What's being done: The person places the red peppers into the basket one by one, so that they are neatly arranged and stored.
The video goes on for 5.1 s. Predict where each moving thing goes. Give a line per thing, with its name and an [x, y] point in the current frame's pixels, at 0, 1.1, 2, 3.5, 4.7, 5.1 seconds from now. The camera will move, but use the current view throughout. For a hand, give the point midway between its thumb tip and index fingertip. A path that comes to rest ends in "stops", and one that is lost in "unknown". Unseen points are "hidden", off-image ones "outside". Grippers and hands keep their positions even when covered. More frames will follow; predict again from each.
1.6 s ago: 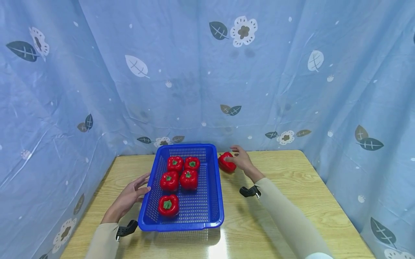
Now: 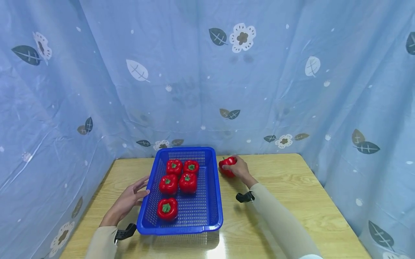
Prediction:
red bell pepper: [228, 167] [231, 166] [223, 169] [198, 187] [189, 201] [187, 202]
right hand: [229, 162] [234, 162] [226, 167] [202, 187] [191, 203] [191, 204]

